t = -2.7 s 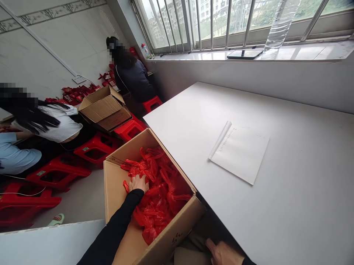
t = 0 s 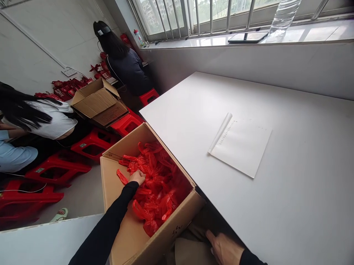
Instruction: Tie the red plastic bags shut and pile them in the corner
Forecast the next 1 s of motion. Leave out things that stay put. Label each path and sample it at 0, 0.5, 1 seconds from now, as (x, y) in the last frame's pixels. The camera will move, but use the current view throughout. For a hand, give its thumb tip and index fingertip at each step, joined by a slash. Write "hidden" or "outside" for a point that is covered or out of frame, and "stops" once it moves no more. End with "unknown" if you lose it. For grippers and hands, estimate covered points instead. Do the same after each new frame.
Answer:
red plastic bag: (139, 185) (141, 181) (134, 179)
left hand: (148, 175)/(145, 174) (162, 175)/(159, 172) (139, 178)/(136, 174)

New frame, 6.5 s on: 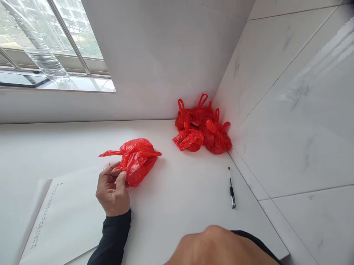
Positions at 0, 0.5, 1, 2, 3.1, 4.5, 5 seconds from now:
red plastic bag: (137, 160) (140, 162) (145, 165) (141, 182) (140, 188) (143, 180) (144, 179)
left hand: (125, 170)/(118, 162) (137, 171)/(131, 166) (138, 176)/(142, 168) (124, 172)/(133, 167) (130, 175)/(133, 169) (132, 174)/(135, 166) (135, 175)/(137, 166)

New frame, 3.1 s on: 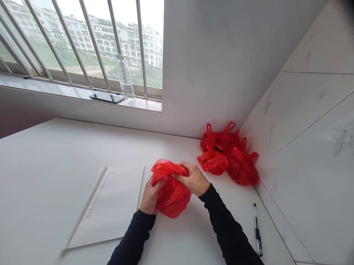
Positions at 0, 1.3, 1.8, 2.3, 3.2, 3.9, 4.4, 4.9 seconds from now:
red plastic bag: (172, 190) (174, 184) (175, 184) (173, 185) (175, 174) (168, 174) (169, 171) (171, 171)
left hand: (167, 177)/(167, 173) (169, 176)/(169, 170) (171, 178)/(170, 171) (171, 180)/(166, 170) (169, 177)/(168, 169) (162, 174)/(162, 164) (170, 179)/(164, 166) (176, 184)/(168, 167)
right hand: (174, 175)/(171, 172) (178, 183)/(178, 167) unknown

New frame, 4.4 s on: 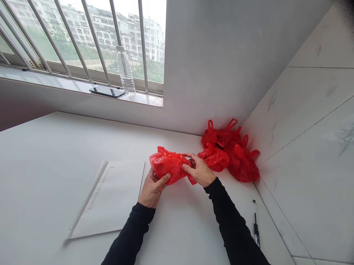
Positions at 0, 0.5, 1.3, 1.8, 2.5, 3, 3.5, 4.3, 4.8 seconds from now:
red plastic bag: (169, 166) (171, 166) (165, 171) (168, 170) (171, 174) (175, 184) (174, 183) (169, 186) (163, 195)
left hand: (170, 174)/(164, 161) (176, 179)/(168, 162) (167, 173)/(162, 162) (170, 177)/(167, 163) (168, 172)/(158, 159) (162, 170)/(167, 167) (154, 169)/(161, 168) (149, 165)/(156, 171) (146, 165)/(151, 178)
right hand: (182, 167)/(181, 155) (182, 164)/(182, 156) (179, 164)/(177, 158) (176, 169)/(175, 167) (181, 167)/(178, 160) (180, 174)/(178, 166) (189, 156)/(191, 164) (189, 160)/(186, 157) (173, 191)/(170, 185)

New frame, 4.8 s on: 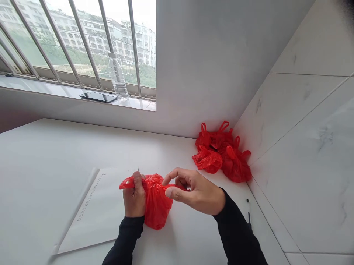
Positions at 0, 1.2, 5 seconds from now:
red plastic bag: (156, 201) (148, 206) hidden
left hand: (139, 171)/(145, 184) (132, 172)/(135, 182) unknown
right hand: (166, 196)/(163, 190) (160, 254)/(163, 243) unknown

